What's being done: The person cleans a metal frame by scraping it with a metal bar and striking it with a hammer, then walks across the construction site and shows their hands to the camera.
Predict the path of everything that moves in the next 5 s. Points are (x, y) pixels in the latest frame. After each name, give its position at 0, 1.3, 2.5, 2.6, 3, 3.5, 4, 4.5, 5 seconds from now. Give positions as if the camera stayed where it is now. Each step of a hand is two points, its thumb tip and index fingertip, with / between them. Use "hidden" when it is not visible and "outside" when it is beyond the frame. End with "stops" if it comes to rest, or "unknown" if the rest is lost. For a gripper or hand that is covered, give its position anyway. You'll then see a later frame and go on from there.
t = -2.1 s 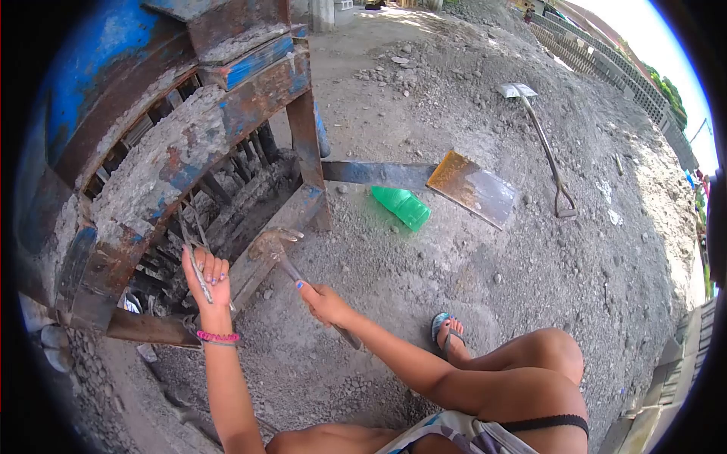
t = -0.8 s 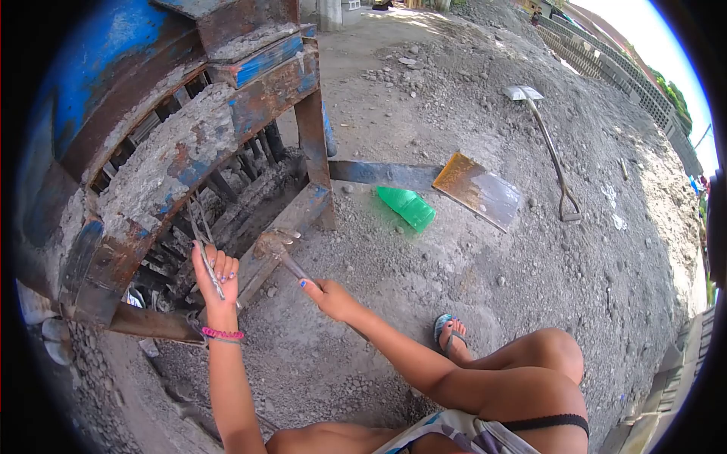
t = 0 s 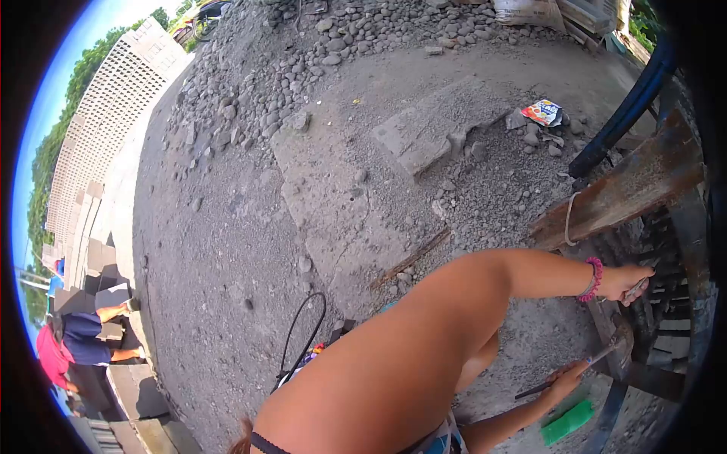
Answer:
ladder-shaped metal scraper bar: (638, 287) (662, 386) hidden hidden hidden (645, 424) (650, 395) stops
left hand: (651, 271)/(640, 287) (646, 357)/(644, 364) (597, 377)/(596, 373) (595, 377)/(595, 369) (619, 366)/(619, 360) (620, 338)/(621, 334) (620, 303)/(609, 318) (620, 302)/(608, 319) (617, 307)/(601, 320)

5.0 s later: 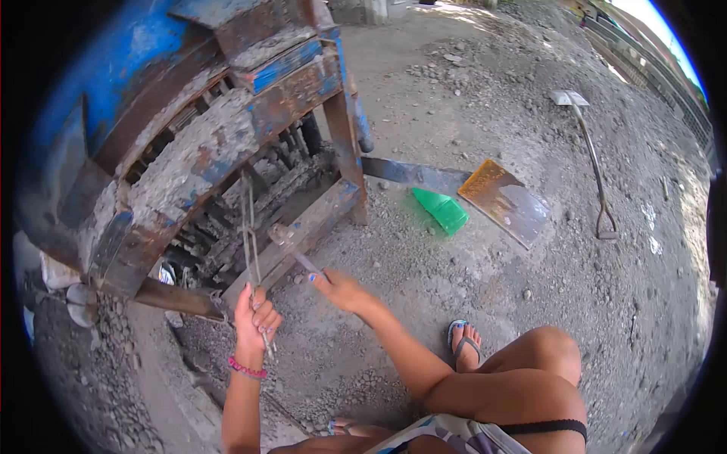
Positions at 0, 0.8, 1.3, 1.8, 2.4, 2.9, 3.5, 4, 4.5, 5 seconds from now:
rusty claw hammer: (304, 262) (312, 254) (308, 255) (325, 244) (321, 229) (449, 242) (564, 171) (519, 186) (539, 182) (561, 180)
ladder-shaped metal scraper bar: (252, 263) (227, 328) (213, 303) (234, 259) (237, 263) (243, 281) stops
left hand: (244, 284)/(253, 308) (220, 381)/(236, 407) (198, 310)/(210, 328) (247, 255)/(252, 260) (253, 259)/(255, 278) (293, 345)/(289, 356) (406, 294)/(392, 322) (513, 303)/(503, 337) (393, 246)/(392, 286) (448, 284)/(446, 308)
right hand: (313, 277)/(323, 281) (319, 263)/(327, 280) (315, 265)/(323, 281) (323, 262)/(329, 267) (318, 244)/(322, 253) (449, 272)/(453, 275) (566, 175)/(558, 184) (512, 204)/(506, 213) (571, 216)/(561, 210) (579, 213)/(556, 200)

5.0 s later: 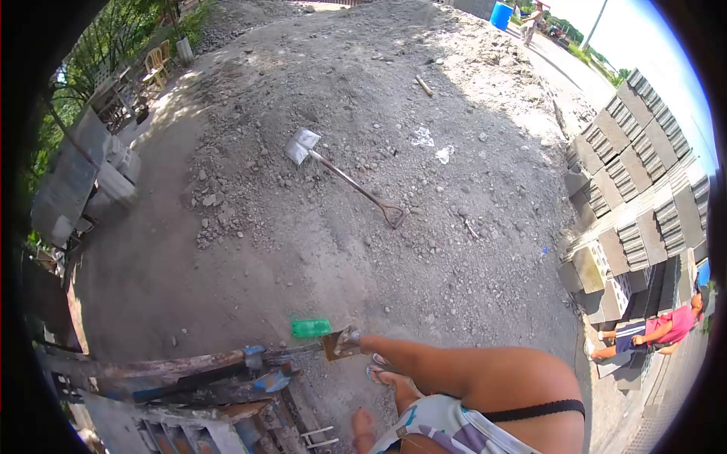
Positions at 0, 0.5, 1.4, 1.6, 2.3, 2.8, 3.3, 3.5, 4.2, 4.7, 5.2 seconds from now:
rusty claw hammer: (352, 338) (459, 325) (381, 342) (387, 376) (384, 402) (325, 416) (307, 410) (309, 414) (313, 417) (314, 416) (318, 413)
left hand: (360, 409)/(364, 410) (330, 416)/(334, 419) (371, 451)/(376, 450) outside outside (321, 442)/(322, 439) (315, 439)/(314, 443) (313, 438)/(307, 442) (304, 447)/(302, 446) stops
right hand: (367, 349)/(357, 345) (461, 340)/(459, 337) (399, 343)/(404, 341) (398, 377)/(406, 374) (389, 406)/(399, 402) (330, 417)/(338, 416) (318, 411)/(322, 408) (318, 414)/(321, 411) (323, 416)/(325, 415) stops

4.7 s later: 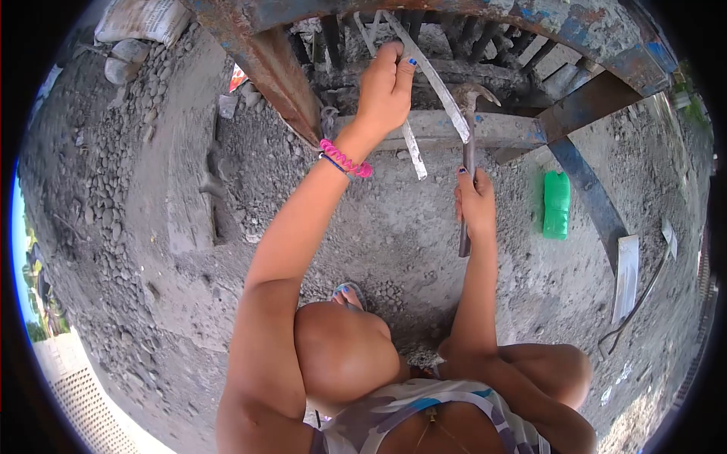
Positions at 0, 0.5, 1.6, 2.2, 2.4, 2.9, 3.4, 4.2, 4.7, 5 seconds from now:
rusty claw hammer: (469, 148) (466, 160) (572, 226) (612, 302) (526, 190) (525, 196) (538, 195) (579, 247) (547, 205) (581, 261)
ladder-shaped metal scraper bar: (409, 85) (420, 81) (429, 67) (427, 68) (428, 65) (425, 65) (420, 60) (437, 63) (423, 58) (429, 62)
left hand: (410, 61)/(406, 54) (412, 48)/(406, 44) (421, 36)/(420, 34) (417, 34)/(413, 35) (419, 33)/(415, 34) (413, 30)/(409, 32) (406, 26)/(403, 27) (420, 33)/(416, 34) (406, 25)/(404, 28) (409, 27)/(408, 28)
right hand: (463, 170)/(463, 182) (459, 180)/(458, 194) (551, 252)/(510, 236) (583, 304)/(547, 264) (511, 228)/(494, 227) (512, 226)/(492, 225) (522, 224)/(503, 226) (575, 283)/(518, 243) (540, 250)/(502, 231) (556, 288)/(519, 245)

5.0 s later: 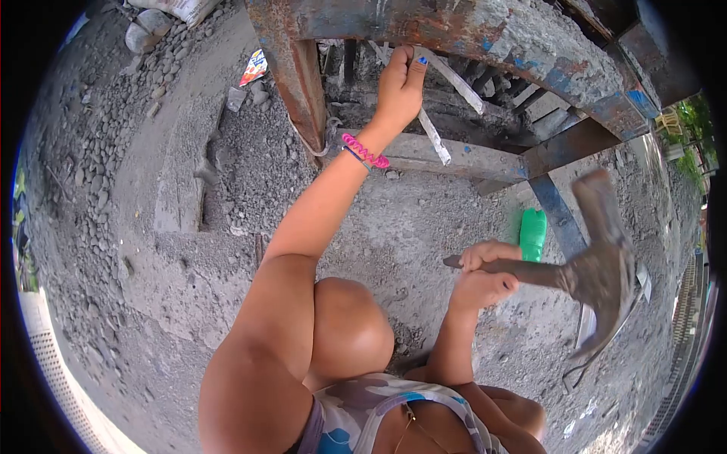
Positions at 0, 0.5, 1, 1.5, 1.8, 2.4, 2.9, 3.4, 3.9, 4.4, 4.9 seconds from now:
rusty claw hammer: (543, 274) (505, 209) (513, 219) (550, 247) (470, 188) (559, 282) (505, 305) (461, 221) (480, 235) (507, 272) (508, 284)
left hand: (421, 59)/(419, 60) (420, 58)/(418, 60) (420, 58)/(419, 59) (418, 58)/(415, 60) (427, 66)/(425, 66) (418, 59)/(416, 60) (409, 49)/(411, 52) (413, 53)/(413, 59) (421, 56)/(418, 59) (418, 55)/(414, 58) (428, 61)/(420, 63)
right hand: (519, 293)/(489, 258) (510, 266)/(482, 249) (507, 253)/(485, 244) (535, 274)/(498, 253) (474, 228)/(464, 233) (549, 301)/(513, 268) (463, 286)/(458, 267) (448, 252)/(446, 255) (460, 253)/(453, 255) (483, 270)/(466, 260) (493, 282)/(477, 259)

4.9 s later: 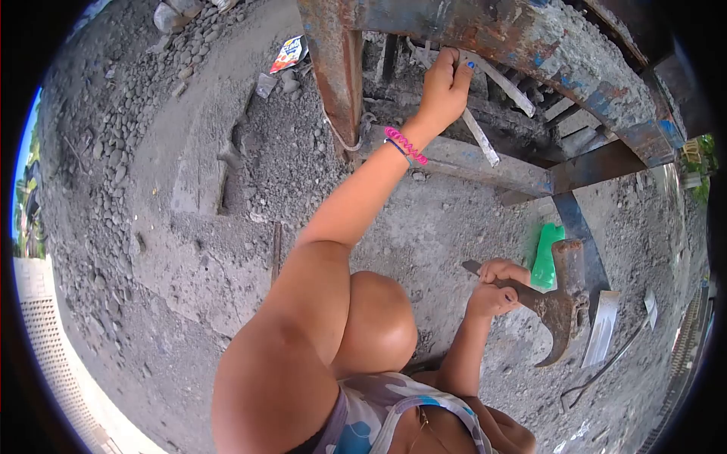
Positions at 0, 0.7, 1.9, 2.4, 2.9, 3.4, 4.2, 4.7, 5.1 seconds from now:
rusty claw hammer: (529, 297) (530, 274) (524, 258) (521, 261) (516, 256) (499, 237) (488, 225) (531, 273) (552, 294)
left hand: (470, 66)/(463, 67) (466, 58)/(462, 60) (467, 66)/(461, 65) (467, 68)/(461, 66) (469, 60)/(464, 62) (463, 54)/(460, 59) (472, 51)/(467, 53) (469, 48)/(467, 56) (464, 47)/(464, 55)
right hand: (516, 294)/(502, 270) (514, 278)/(501, 260) (510, 262)/(493, 248) (506, 265)/(490, 249) (501, 266)/(486, 249) (484, 249)/(474, 253) (475, 245)/(470, 248) (505, 268)/(492, 264) (528, 285)/(506, 270)

